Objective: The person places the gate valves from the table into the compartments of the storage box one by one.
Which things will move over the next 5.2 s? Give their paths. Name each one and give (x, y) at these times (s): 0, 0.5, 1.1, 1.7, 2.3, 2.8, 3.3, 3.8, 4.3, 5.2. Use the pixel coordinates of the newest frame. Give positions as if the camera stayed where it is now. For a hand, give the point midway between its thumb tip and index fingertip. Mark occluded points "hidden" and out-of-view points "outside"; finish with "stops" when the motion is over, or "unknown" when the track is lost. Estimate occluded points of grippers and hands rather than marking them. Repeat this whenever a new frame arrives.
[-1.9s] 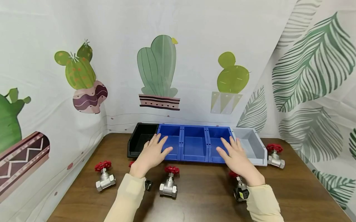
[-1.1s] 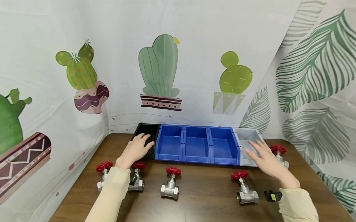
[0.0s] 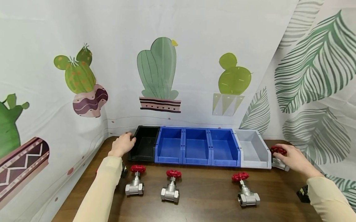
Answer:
silver gate valve with red handwheel: (279, 158) (279, 158) (278, 157) (279, 158) (278, 146) (257, 148) (247, 144) (246, 147) stops
right hand: (275, 151) (278, 154) (274, 160) (276, 166) (276, 157) (257, 157) (247, 153) (247, 155) (247, 154) (244, 153)

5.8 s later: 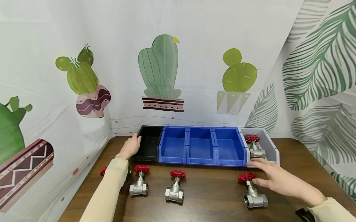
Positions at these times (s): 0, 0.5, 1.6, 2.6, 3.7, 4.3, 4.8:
silver gate valve with red handwheel: (251, 191) (251, 191) (250, 192) (249, 192) (230, 147) (224, 145) (224, 145)
right hand: (251, 174) (249, 190) (247, 201) (249, 205) (230, 157) (223, 151) (224, 151)

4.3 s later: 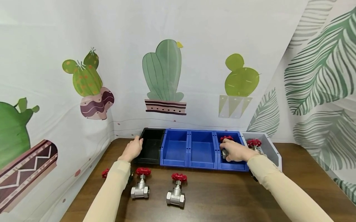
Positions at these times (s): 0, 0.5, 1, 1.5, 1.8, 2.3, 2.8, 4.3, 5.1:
right hand: (225, 155) (225, 155) (224, 154) (224, 154) (224, 154) (224, 154) (208, 160) (177, 200) (178, 203)

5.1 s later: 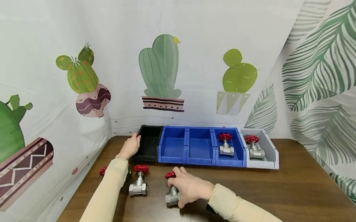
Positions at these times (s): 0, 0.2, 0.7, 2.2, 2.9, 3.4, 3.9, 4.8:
silver gate valve with red handwheel: (172, 189) (174, 188) (184, 163) (197, 146) stops
right hand: (177, 200) (178, 197) (187, 171) (198, 151) (200, 149) (197, 147) (194, 145) (226, 135)

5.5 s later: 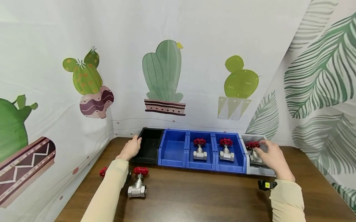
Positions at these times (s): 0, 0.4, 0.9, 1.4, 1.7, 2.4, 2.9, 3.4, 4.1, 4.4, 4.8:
left hand: (141, 141) (141, 141) (140, 141) (139, 139) (136, 141) (143, 165) (143, 172) (144, 176) (141, 184) (141, 185) (143, 180)
right hand: (260, 145) (275, 148) (275, 155) stops

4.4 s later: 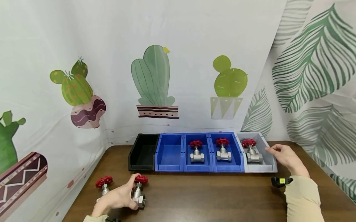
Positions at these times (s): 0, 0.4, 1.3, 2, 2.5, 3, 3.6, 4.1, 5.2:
silver gate valve with red handwheel: (139, 192) (139, 187) (157, 153) (170, 149) (173, 152) stops
left hand: (139, 192) (141, 186) (159, 154) (172, 149) (175, 153) (175, 153) (174, 152) (175, 151) (149, 163)

